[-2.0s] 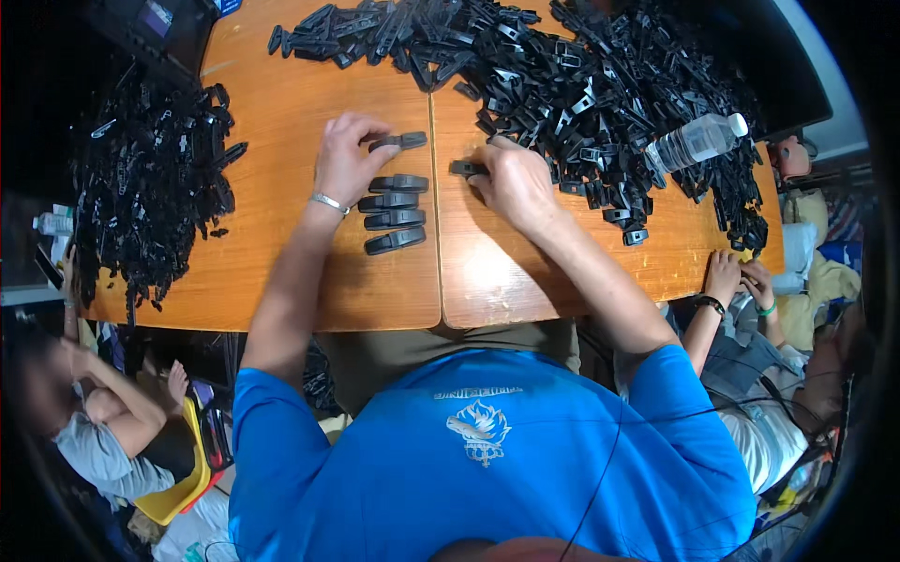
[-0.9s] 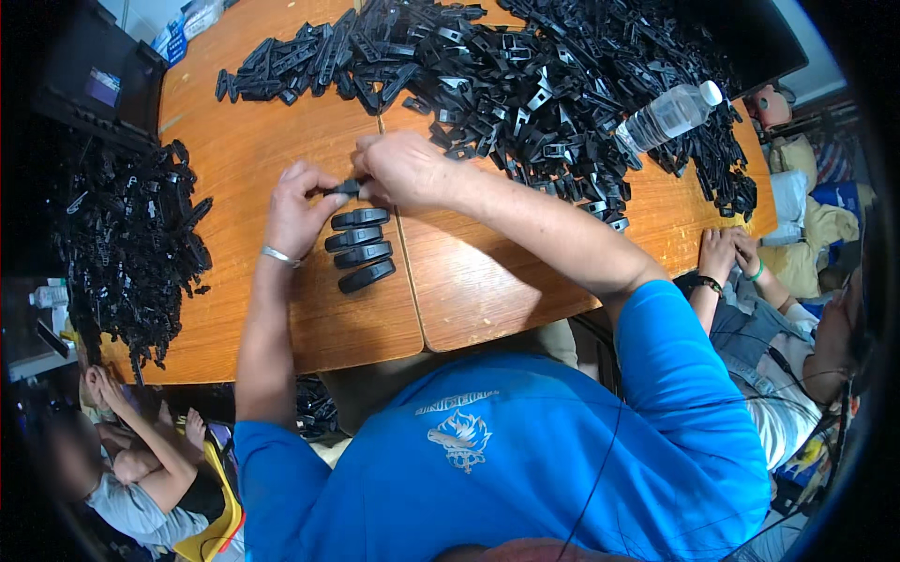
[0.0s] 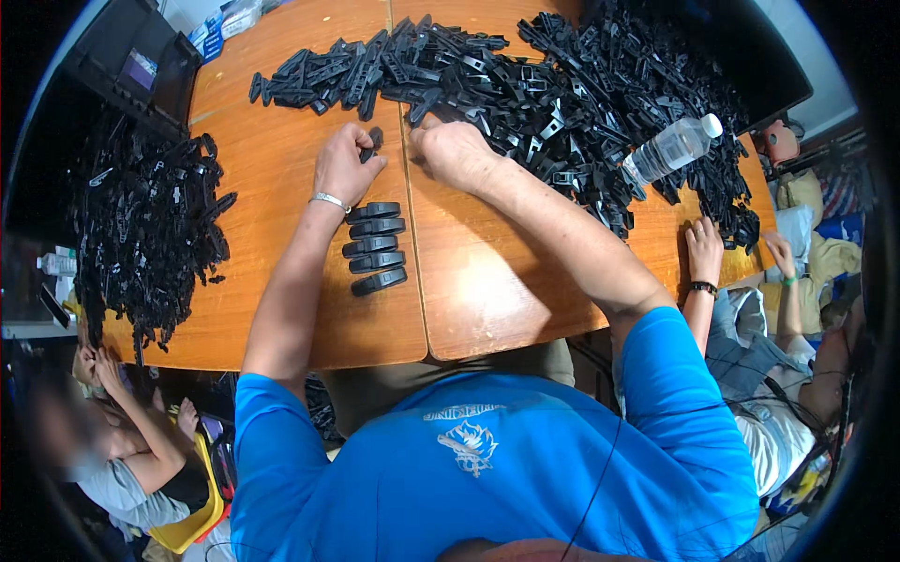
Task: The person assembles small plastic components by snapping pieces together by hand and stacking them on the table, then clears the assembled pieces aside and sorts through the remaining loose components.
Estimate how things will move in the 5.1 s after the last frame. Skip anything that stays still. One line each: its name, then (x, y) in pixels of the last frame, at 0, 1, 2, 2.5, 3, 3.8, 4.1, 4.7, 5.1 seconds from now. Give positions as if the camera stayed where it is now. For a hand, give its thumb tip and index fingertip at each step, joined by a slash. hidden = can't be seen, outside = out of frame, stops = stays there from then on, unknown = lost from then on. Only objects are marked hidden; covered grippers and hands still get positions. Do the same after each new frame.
black plastic clip body: (371, 145) (365, 171) (380, 176) (375, 177) (379, 195) stops
black plastic clip body: hidden hidden hidden hidden (369, 102) (387, 109) (357, 155) (370, 161) (372, 164)
small black plastic clip lever: (418, 124) (392, 159) (387, 140) (403, 166) hidden hidden hidden hidden hidden
small black plastic clip lever: hidden hidden hidden hidden hidden hidden hidden (426, 172) (399, 154)
left hand: (381, 159)/(366, 145) (360, 179)/(355, 163) (376, 180)/(367, 171) (373, 185)/(366, 174) (359, 197)/(363, 180) (385, 114)/(383, 120) (355, 150)/(346, 150) (363, 164)/(356, 154) (367, 175)/(357, 167)
right hand: (434, 158)/(426, 150) (395, 169)/(393, 150) (380, 155)/(384, 139) (406, 179)/(402, 158) (412, 192)/(413, 176) (454, 176)/(438, 171) (449, 176)/(431, 167) (428, 182)/(428, 164) (406, 164)/(401, 147)

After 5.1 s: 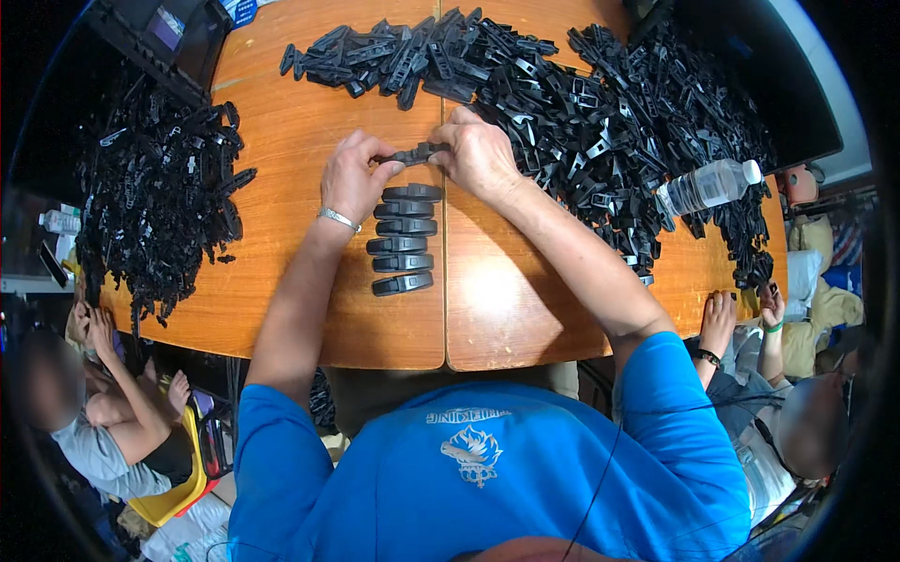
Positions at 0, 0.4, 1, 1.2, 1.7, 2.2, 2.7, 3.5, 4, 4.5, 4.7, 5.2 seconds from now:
assembled black plastic clip: (402, 282) (402, 282) (402, 282) (402, 282) (402, 282) (402, 282) (402, 282) (376, 321) hidden hidden hidden hidden
black plastic clip body: (411, 192) (411, 192) (411, 192) (411, 192) (411, 192) (411, 192) (411, 192) (360, 259) hidden hidden hidden hidden
black plastic clip body: (404, 156) (405, 168) (409, 179) (409, 179) (409, 179) (409, 179) (409, 179) (358, 237) hidden hidden hidden hidden
black plastic clip body: hidden hidden (410, 80) (412, 92) (409, 129) (412, 141) (408, 144) (352, 222) hidden hidden hidden hidden
small black plastic clip lever: hidden hidden (459, 111) (458, 114) (449, 121) (439, 128) (430, 136) hidden hidden hidden hidden hidden
bunch of black plastic clip bodies: (337, 60) (337, 60) (337, 60) (337, 60) (337, 60) (337, 60) (337, 60) (337, 60) (337, 60) (337, 60) (342, 65) (382, 105)
left hand: (394, 166)/(385, 156) (390, 174)/(387, 164) (416, 90)/(396, 98) (412, 105)/(396, 107) (417, 134)/(405, 124) (404, 151)/(403, 136) (398, 153)/(391, 145) (397, 310)/(379, 261) (257, 429)/(243, 417) (316, 82)/(300, 60) (315, 29)/(296, 26) (379, 80)/(365, 67)
right hand: (438, 160)/(435, 141) (421, 175)/(419, 159) (468, 147)/(466, 132) (463, 154)/(459, 139) (468, 164)/(459, 157) (471, 165)/(458, 151) (439, 144)/(431, 125) (383, 229)/(356, 208) (312, 383)/(279, 371) (429, 254)/(420, 247) (419, 261)/(409, 254) (427, 252)/(419, 250)

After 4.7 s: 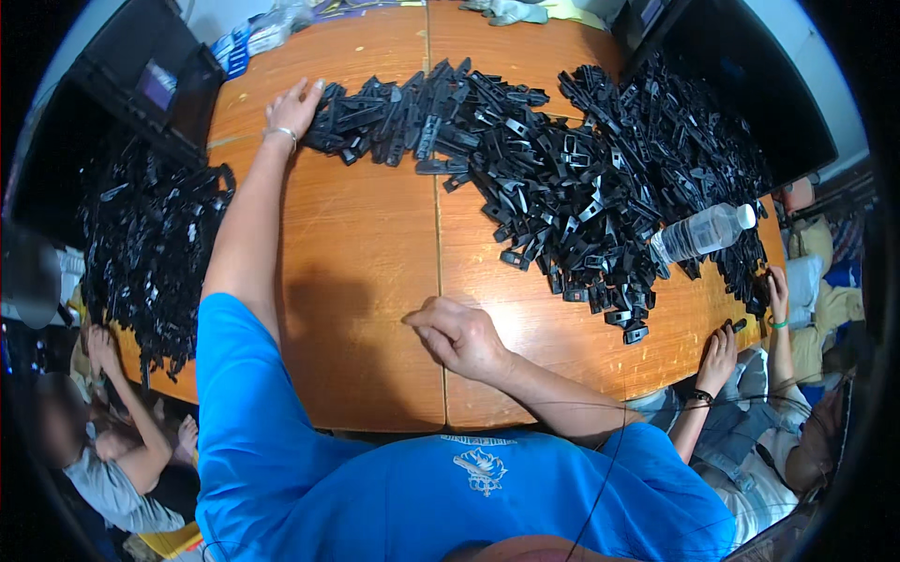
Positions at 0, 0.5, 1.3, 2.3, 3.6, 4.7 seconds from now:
black plastic clip body: hidden hidden (392, 329) (409, 364) (396, 366) (411, 390)
black plastic clip body: hidden hidden (385, 303) (385, 303) (385, 303) (407, 348)
small black plastic clip lever: hidden hidden (512, 248) (457, 336) (410, 353) hidden
bunch of black plastic clip bodies: (349, 119) (388, 165) (343, 214) stops
left hand: (321, 83)/(304, 78) (385, 140)/(371, 125) (368, 310)/(351, 278) (413, 384)/(409, 376) (397, 369)/(389, 365) (394, 359)/(386, 354)
right hand: (424, 329)/(415, 322) (432, 318)/(425, 317) (516, 257)/(516, 240) (466, 346)/(464, 333) (415, 356)/(402, 346) (462, 348)/(464, 337)

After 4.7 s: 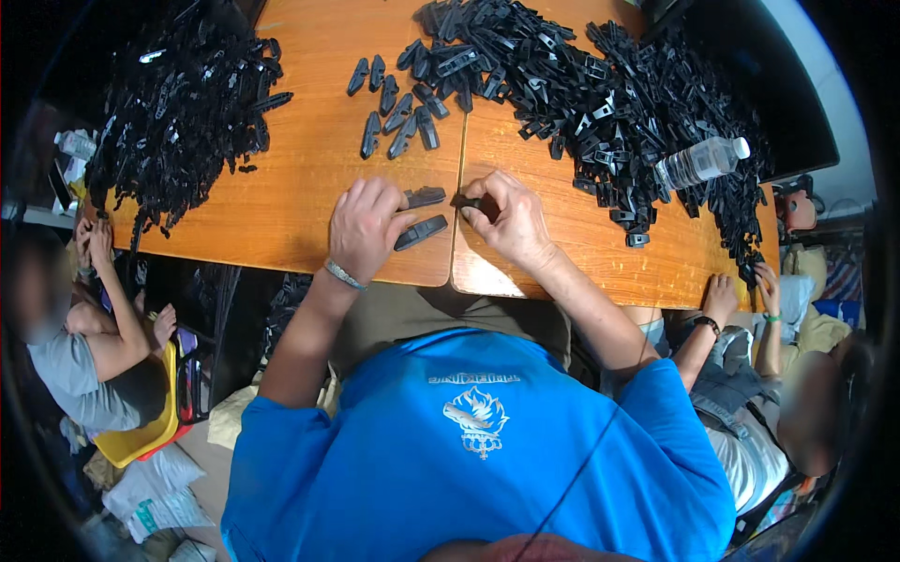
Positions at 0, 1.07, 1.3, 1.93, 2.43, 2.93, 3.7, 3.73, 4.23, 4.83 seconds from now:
black plastic clip body: (419, 198) (424, 213) stops
black plastic clip body: (402, 136) (402, 136) (402, 136) (402, 151) (412, 171) (410, 179) (427, 199) stops
black plastic clip body: (426, 128) (426, 128) (426, 128) (426, 128) (426, 128) (426, 128) (426, 128) (427, 128) (419, 152) (414, 165)
small black plastic clip lever: hidden hidden (522, 116) (487, 180) (479, 185) (435, 172) hidden hidden hidden hidden
left hand: (401, 216)/(395, 204) (409, 209)/(410, 194) (405, 159)/(402, 133) (385, 163)/(388, 148) (395, 173)/(402, 159) (399, 194)/(393, 179) (409, 166)/(419, 145) (415, 155)/(426, 135) (408, 157)/(420, 148) (408, 175)/(404, 163)
right hand: (471, 211)/(475, 197) (456, 208)/(452, 191) (529, 144)/(522, 136) (490, 189)/(479, 174) (484, 198)/(479, 174) (442, 184)/(440, 167) (532, 153)/(528, 145) (543, 150)/(538, 142) (505, 143)/(504, 128) (481, 172)/(480, 156)

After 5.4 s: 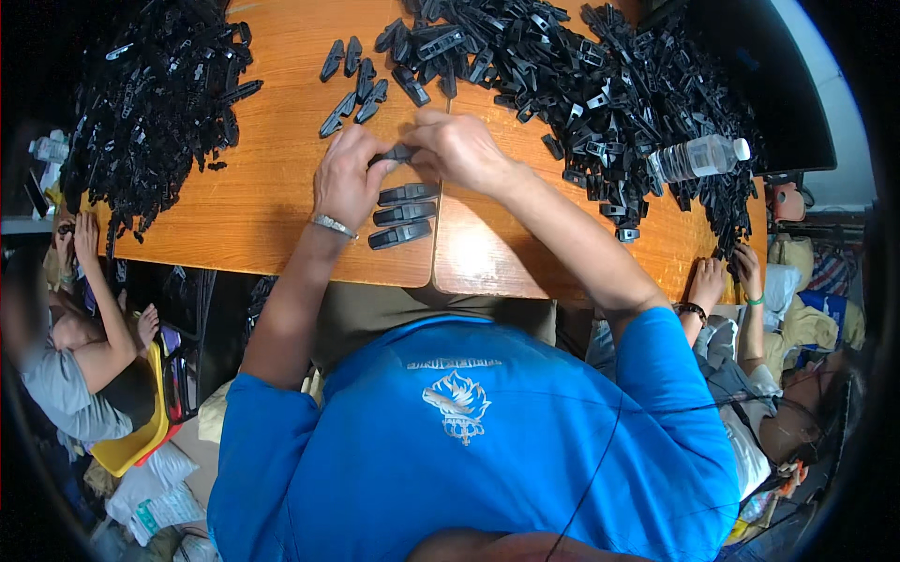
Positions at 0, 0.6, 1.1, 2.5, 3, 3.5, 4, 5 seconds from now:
black plastic clip body: (397, 153) (410, 176) stops
black plastic clip body: (371, 101) (379, 96) (405, 133) (405, 137) (415, 158) stops
black plastic clip body: (411, 86) (411, 86) (411, 86) (411, 86) (411, 86) (414, 100) (415, 128) (408, 127)
small black plastic clip lever: hidden (476, 133) (472, 142) (433, 130) hidden hidden hidden hidden
small black plastic clip lever: hidden hidden hidden hidden hidden hidden (509, 95) (433, 122)
left hand: (388, 164)/(382, 151) (374, 124)/(373, 100) (390, 143)/(394, 125) (396, 146)/(395, 133) (393, 157)/(400, 137) (410, 107)/(416, 95) (398, 133)/(402, 115) (403, 139)/(395, 128)
right hand: (425, 154)/(409, 139) (488, 122)/(483, 105) (487, 150)/(465, 135) (439, 138)/(436, 119) (453, 154)/(454, 137) (528, 106)/(517, 96) (527, 114)/(519, 103) (440, 134)/(439, 113)

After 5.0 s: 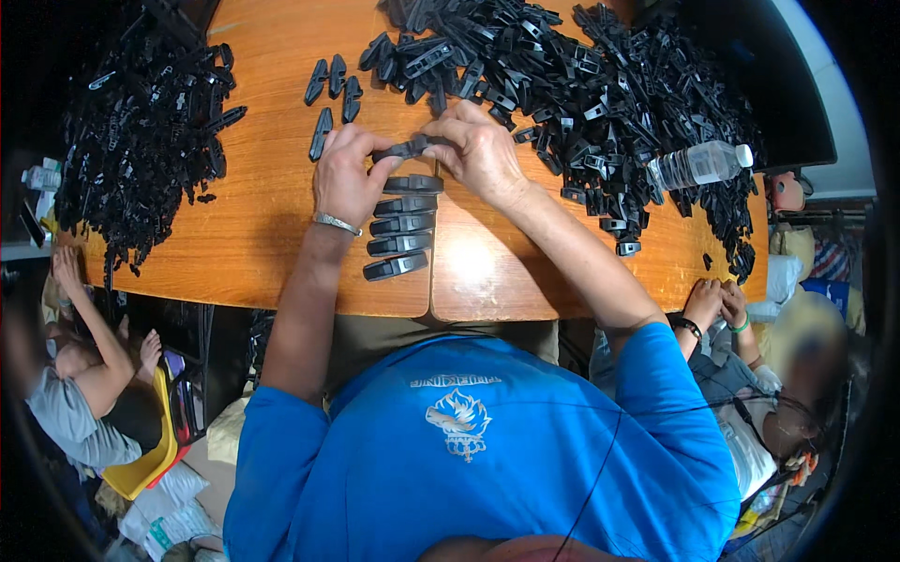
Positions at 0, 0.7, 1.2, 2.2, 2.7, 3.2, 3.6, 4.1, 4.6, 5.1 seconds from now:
black plastic clip body: (398, 149) (400, 146) (384, 186) hidden hidden hidden hidden hidden hidden hidden
black plastic clip body: (321, 133) (321, 133) (321, 133) (314, 118) (377, 173) (400, 178) (401, 185) (400, 184) (400, 182) (406, 227)
small black plastic clip lever: hidden hidden hidden hidden hidden (463, 181) (451, 199) (436, 228) (427, 175) hidden
left hand: (393, 160)/(384, 149) (393, 157)/(387, 148) (429, 271)/(408, 190) (319, 124)/(305, 115) (378, 177)/(370, 137) (393, 197)/(387, 176) (389, 196)/(387, 176) (416, 233)/(411, 229) (386, 192)/(380, 178) (384, 168)/(376, 153)
right hand: (432, 154)/(430, 131) (418, 160)/(423, 143) (415, 196)/(393, 165) (555, 168)/(557, 149) (509, 178)/(506, 153) (460, 196)/(456, 171) (448, 209)/(446, 183) (434, 238)/(430, 220) (434, 186)/(431, 169) (447, 197)/(446, 178)

